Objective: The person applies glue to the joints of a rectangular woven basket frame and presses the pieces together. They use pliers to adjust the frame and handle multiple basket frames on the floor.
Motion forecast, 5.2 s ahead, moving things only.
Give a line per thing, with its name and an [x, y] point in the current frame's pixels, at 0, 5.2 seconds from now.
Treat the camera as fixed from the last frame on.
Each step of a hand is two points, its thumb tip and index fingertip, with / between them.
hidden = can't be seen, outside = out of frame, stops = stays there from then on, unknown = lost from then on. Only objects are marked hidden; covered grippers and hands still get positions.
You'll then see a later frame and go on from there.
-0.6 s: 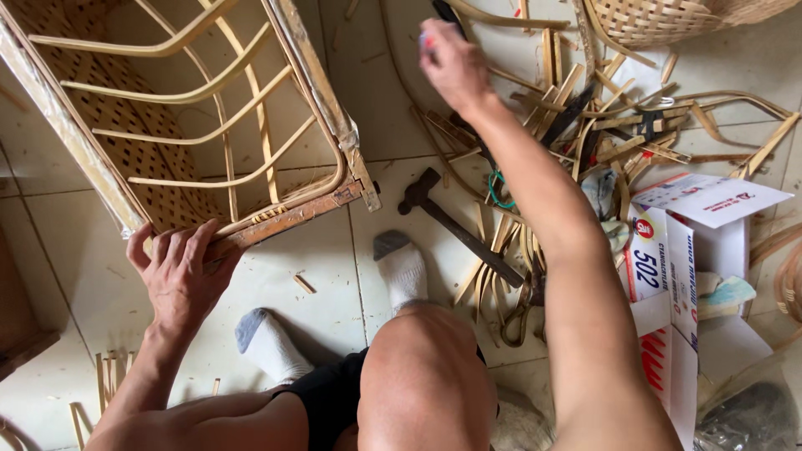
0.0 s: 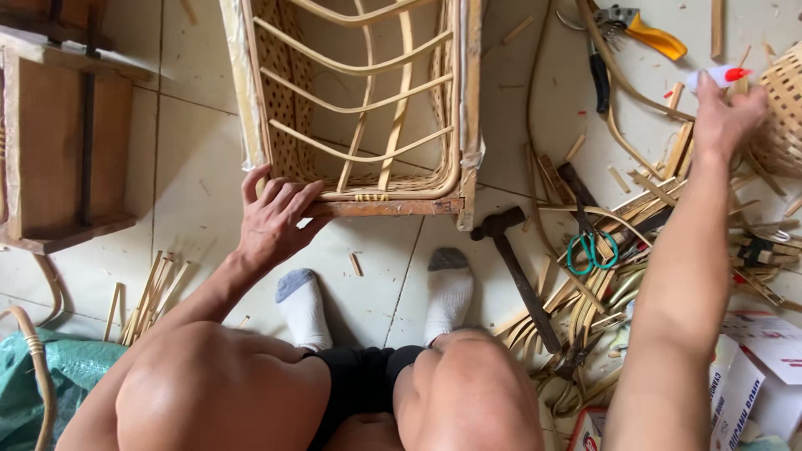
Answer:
white glue bottle with red cap: [714, 78] [686, 63]
left hand: [329, 213]/[321, 183] outside

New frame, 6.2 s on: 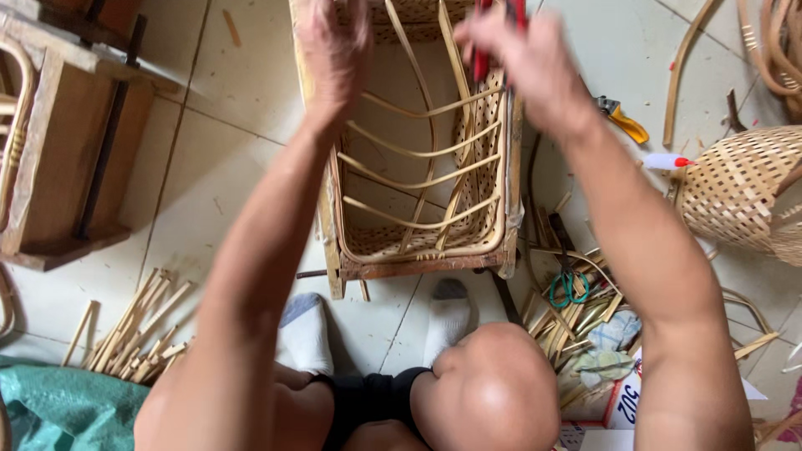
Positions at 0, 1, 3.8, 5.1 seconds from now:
rectangular woven basket in wooden mold: [414, 132] [417, 122] [460, 151] [366, 195]
red and black pliers: [495, 31] [425, 58] [605, 183] [293, 176]
left hand: [362, 1]/outside outside [338, 75]/[321, 47] [260, 193]/[246, 216]
right hand: [481, 54]/[464, 41] [423, 94]/[408, 72] [578, 217]/[594, 203] [337, 219]/[323, 196]

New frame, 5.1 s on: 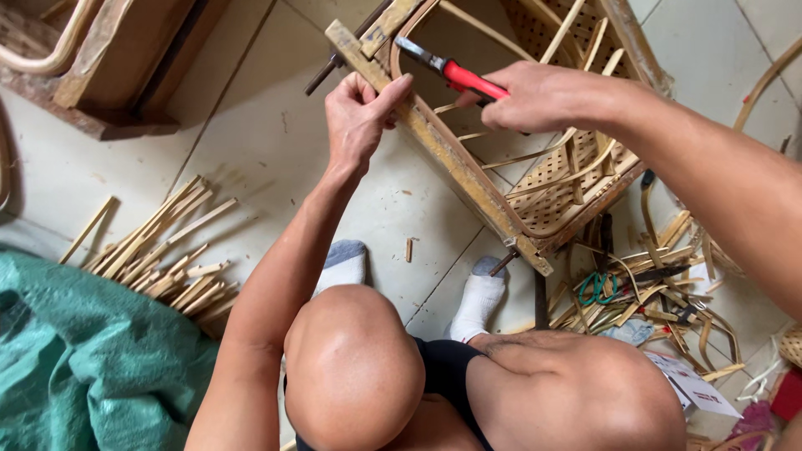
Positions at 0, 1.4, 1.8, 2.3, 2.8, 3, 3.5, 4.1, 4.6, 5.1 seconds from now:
rectangular woven basket in wooden mold: [514, 113] [521, 113] [494, 119] [487, 120] [498, 100] [491, 107] [492, 101] [494, 127] [504, 120] [493, 126]
red and black pliers: [451, 70] [691, 136] [652, 81] [710, 89] [781, 154] [782, 133] [772, 151] [588, 263] [641, 221] [644, 193]
left hand: [400, 81]/[370, 106] [351, 136]/[339, 127] [386, 4]/outside [395, 14]/outside [416, 218]/[434, 180] [406, 212]/[432, 182] [407, 201]/[441, 186] [400, 214]/[431, 194] [353, 155]/[336, 122] [364, 164]/[328, 119]
right hand: [494, 124]/[461, 105] [563, 189]/[530, 156] [531, 141]/[500, 113] [528, 131]/[504, 111] [641, 187]/[611, 156] [637, 156]/[607, 132] [654, 168]/[634, 169] [561, 287]/[580, 282] [593, 234]/[610, 238] [584, 211]/[605, 200]

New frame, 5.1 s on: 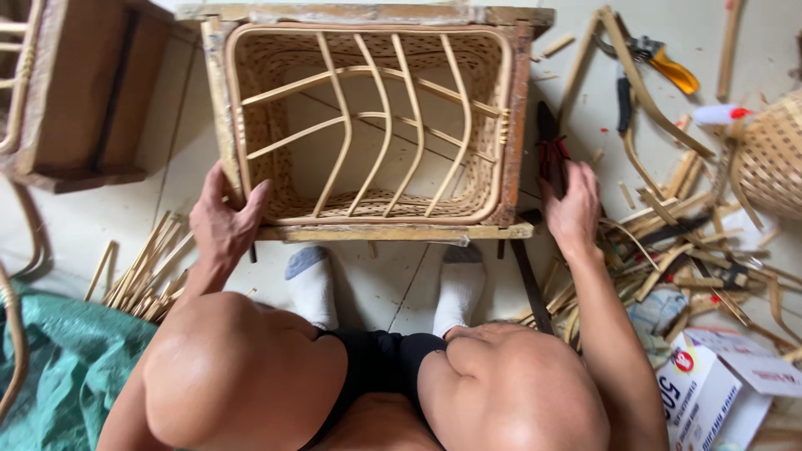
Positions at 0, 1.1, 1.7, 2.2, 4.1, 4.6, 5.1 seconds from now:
rectangular woven basket in wooden mold: [370, 123] [365, 32] [354, 45] outside outside stops
left hand: [263, 190]/[223, 159] outside [277, 28]/[242, 29] outside outside outside outside
right hand: [545, 180]/[568, 162] [529, 124]/[550, 91] [498, 183]/[515, 166] [498, 165]/[485, 163] unknown

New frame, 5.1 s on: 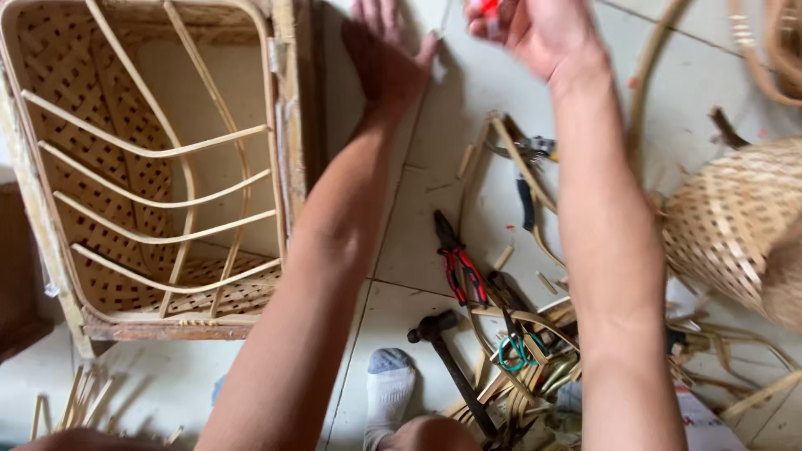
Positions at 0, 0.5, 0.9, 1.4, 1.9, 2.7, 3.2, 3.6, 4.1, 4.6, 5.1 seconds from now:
rectangular woven basket in wooden mold: [157, 160] [157, 160] [157, 160] [255, 211] [237, 229] [244, 241] [255, 240] [247, 236] [224, 235] [225, 239] [229, 221]
red and black pliers: [457, 259] [457, 259] [457, 259] [457, 259] [457, 259] [457, 259] [470, 250] [218, 339] [128, 301] [102, 304] [394, 326]
white glue bottle with red cap: [487, 10] [400, 118] [279, 233] [298, 257] [432, 198] [434, 180] [435, 172] stops
left hand: [428, 38]/outside [411, 208]/[395, 146] [243, 353]/[268, 299] [143, 273]/[83, 241] [120, 315]/[110, 277] [145, 294]/[131, 261] [127, 297]/[117, 268] [130, 303]/[124, 267] [112, 300]/[102, 263] [111, 297]/[110, 268] [142, 292]/[101, 261]
right hand: outside [413, 173]/[390, 142] [230, 358]/[192, 344] [202, 367]/[193, 337] [354, 247]/[367, 230] [463, 346]/[480, 335] [477, 269]/[501, 239] [259, 377]/[255, 344] [158, 329]/[178, 296] [138, 327]/[162, 311] [392, 324]/[410, 339]

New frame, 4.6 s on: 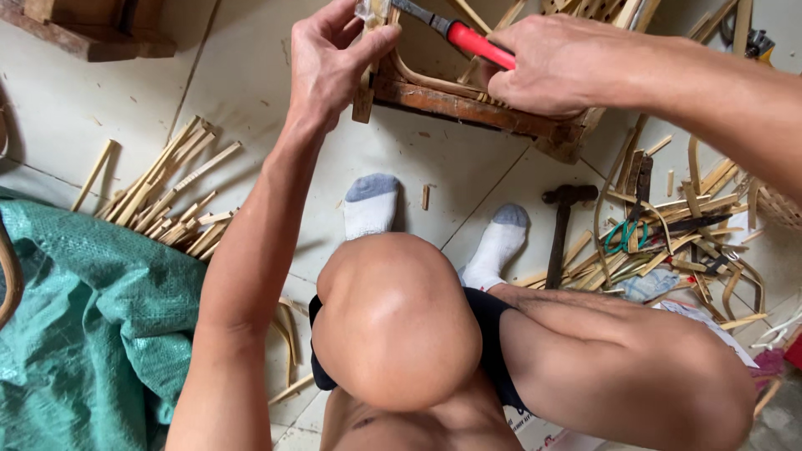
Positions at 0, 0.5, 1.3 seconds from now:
rectangular woven basket in wooden mold: [501, 44] [504, 32] [525, 36]
red and black pliers: [461, 35] [633, 186] [581, 176]
left hand: [392, 42]/[387, 3] [387, 61]/outside [391, 107]/[373, 40]
right hand: [498, 83]/[505, 80] [618, 187]/[607, 208] [611, 74]/[619, 65]

